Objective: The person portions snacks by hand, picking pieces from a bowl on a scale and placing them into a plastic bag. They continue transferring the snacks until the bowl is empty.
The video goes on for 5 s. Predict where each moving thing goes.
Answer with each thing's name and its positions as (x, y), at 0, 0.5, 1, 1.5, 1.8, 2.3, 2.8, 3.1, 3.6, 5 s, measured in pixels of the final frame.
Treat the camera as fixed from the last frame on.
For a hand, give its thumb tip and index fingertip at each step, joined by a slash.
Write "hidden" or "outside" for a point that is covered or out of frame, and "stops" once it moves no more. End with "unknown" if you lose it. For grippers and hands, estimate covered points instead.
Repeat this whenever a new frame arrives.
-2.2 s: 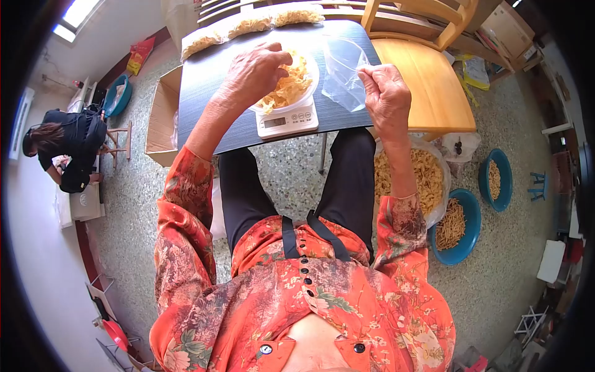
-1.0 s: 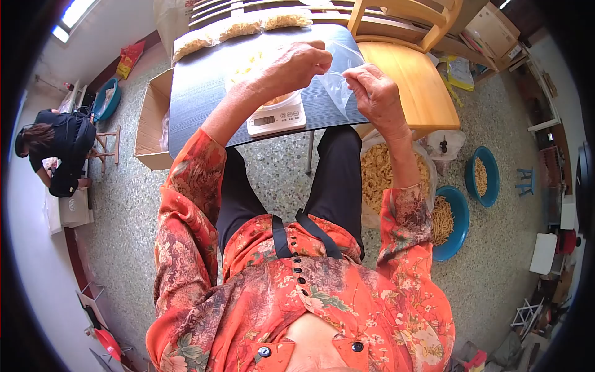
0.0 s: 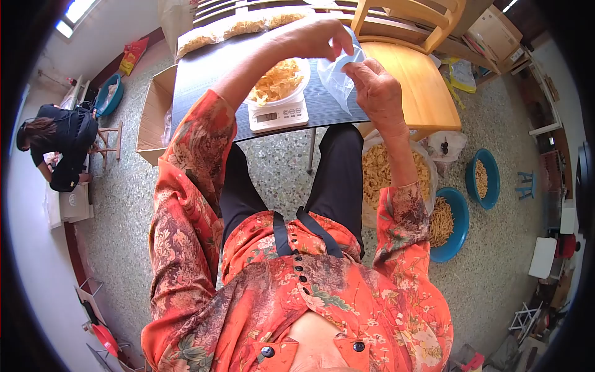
pinch of yellow snack strips: hidden hidden hidden hidden hidden hidden hidden (266, 46) (258, 14) hidden
left hand: (335, 58)/(351, 52) (275, 49)/(274, 45) (291, 54)/(288, 48) (266, 25)/(265, 26) (246, 17)/(247, 18) (256, 55)/(264, 45) (260, 67)/(267, 59) (256, 50)/(257, 44) (230, 19)/(233, 15) (263, 66)/(262, 62)
right hand: (351, 75)/(345, 71) (347, 74)/(346, 68) (346, 79)/(340, 73) (340, 77)/(337, 74) (335, 78)/(334, 75) (337, 79)/(336, 76) (336, 81)/(337, 76) (336, 81)/(334, 77) (334, 77)/(333, 74) (346, 87)/(350, 84)

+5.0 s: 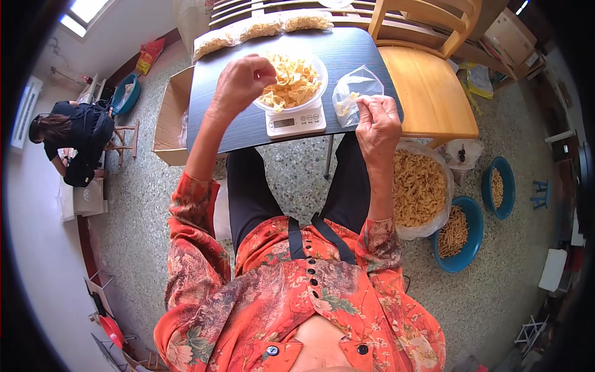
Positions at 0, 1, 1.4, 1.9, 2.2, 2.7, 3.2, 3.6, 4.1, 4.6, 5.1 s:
curled yellow snack strip: hidden (279, 31) (352, 84) hidden hidden hidden hidden hidden hidden hidden hidden
pinch of yellow snack strips: hidden hidden hidden hidden hidden (272, 42) (345, 58) hidden hidden hidden hidden
pinch of yellow snack strips: hidden hidden hidden hidden hidden hidden hidden hidden hidden (281, 48) (267, 35)
left hand: (273, 79)/(272, 75) (265, 30)/(274, 29) (359, 73)/(355, 75) (297, 68)/(296, 54) (293, 71)/(293, 61) (259, 41)/(261, 40) (336, 55)/(339, 55) (332, 51)/(332, 47) (296, 68)/(309, 63) (284, 48)/(285, 46) (255, 30)/(256, 27)

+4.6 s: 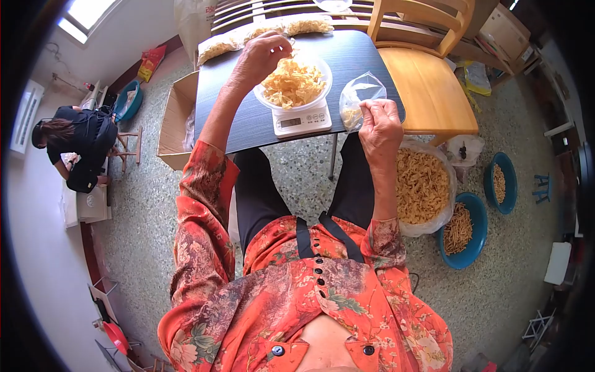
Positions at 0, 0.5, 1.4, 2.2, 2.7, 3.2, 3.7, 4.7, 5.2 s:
pinch of yellow snack strips: (284, 50) (270, 38) (312, 37) hidden hidden hidden hidden hidden hidden
pinch of yellow snack strips: hidden hidden hidden hidden hidden hidden (287, 48) (299, 41) (363, 96)
left hand: (287, 51)/(288, 49) (259, 33)/(260, 30) (294, 37)/(294, 32) (351, 81)/(354, 76) (302, 81)/(307, 74) (289, 58)/(291, 56) (277, 50)/(277, 44) (288, 44)/(287, 40) (353, 88)/(365, 85)

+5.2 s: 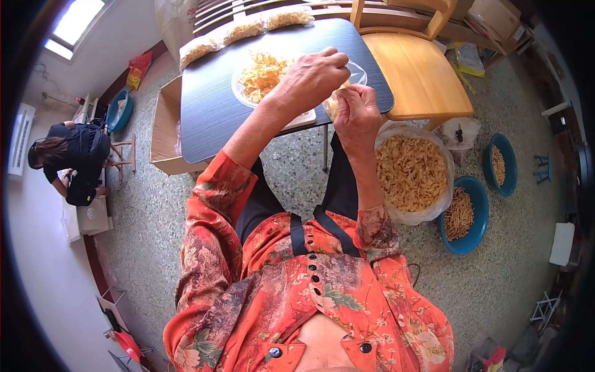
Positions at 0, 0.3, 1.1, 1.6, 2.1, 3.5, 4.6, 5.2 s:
pinch of yellow snack strips: hidden hidden hidden (280, 50) (324, 56) hidden hidden hidden
pinch of yellow snack strips: hidden hidden hidden hidden hidden (283, 68) (343, 82) hidden
left hand: (333, 77)/(346, 73) (313, 40)/(320, 35) (299, 69)/(307, 57) (279, 46)/(278, 40) (309, 55)/(306, 48) (278, 70)/(282, 64) (341, 74)/(335, 64) (264, 62)/(267, 53)

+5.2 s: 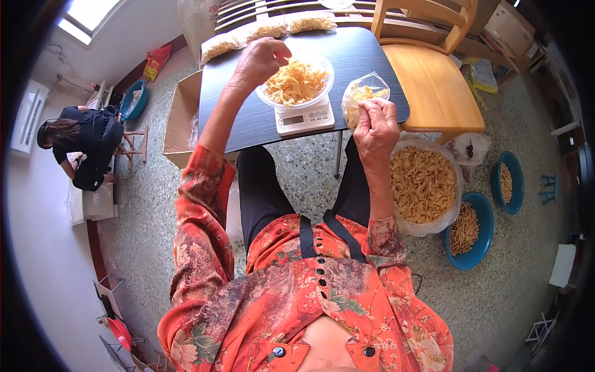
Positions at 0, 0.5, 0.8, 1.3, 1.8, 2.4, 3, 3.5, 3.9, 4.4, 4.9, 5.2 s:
pinch of yellow snack strips: hidden hidden (280, 42) (350, 71) hidden hidden hidden hidden hidden hidden hidden hidden
pinch of yellow snack strips: hidden hidden hidden hidden hidden hidden hidden hidden (295, 49) (352, 91) hidden hidden
left hand: (286, 62)/(290, 53) (288, 61)/(289, 59) (276, 41)/(277, 36) (346, 67)/(346, 63) (338, 62)/(341, 58) (314, 77)/(315, 69) (312, 73)/(306, 67) (308, 69)/(305, 67) (291, 50)/(290, 50) (350, 86)/(341, 80) (316, 75)/(318, 68) (314, 69)/(313, 65)
right hand: (362, 106)/(364, 102) (360, 107)/(363, 104) (359, 107)/(361, 104) (354, 108)/(354, 103) (361, 108)/(362, 104) (361, 108)/(363, 104) (355, 107)/(358, 103) (356, 107)/(359, 104) (355, 107)/(358, 105) (349, 109)/(351, 106) (357, 110)/(361, 106) (360, 109)/(363, 105)

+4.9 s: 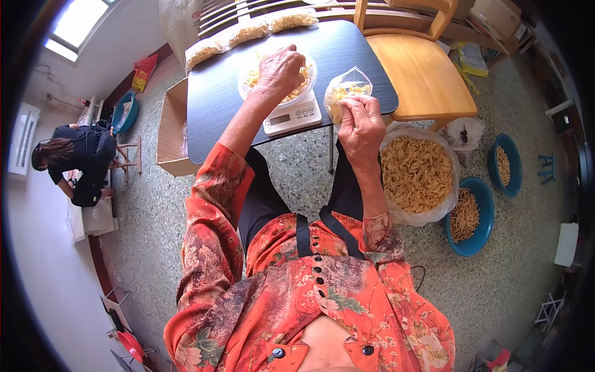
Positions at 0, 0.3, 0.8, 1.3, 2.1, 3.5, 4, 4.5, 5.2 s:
pinch of yellow snack strips: hidden hidden (276, 49) (273, 39) (244, 8) hidden hidden hidden hidden
pinch of yellow snack strips: hidden hidden hidden hidden hidden hidden (276, 50) (261, 37) (267, 23)
left hand: (299, 74)/(301, 67) (298, 68)/(296, 64) (274, 48)/(273, 46) (260, 29)/(259, 27) (226, 4)/(228, 1) (295, 68)/(286, 56) (277, 49)/(275, 49) (259, 29)/(259, 30) (257, 8)/(259, 15)

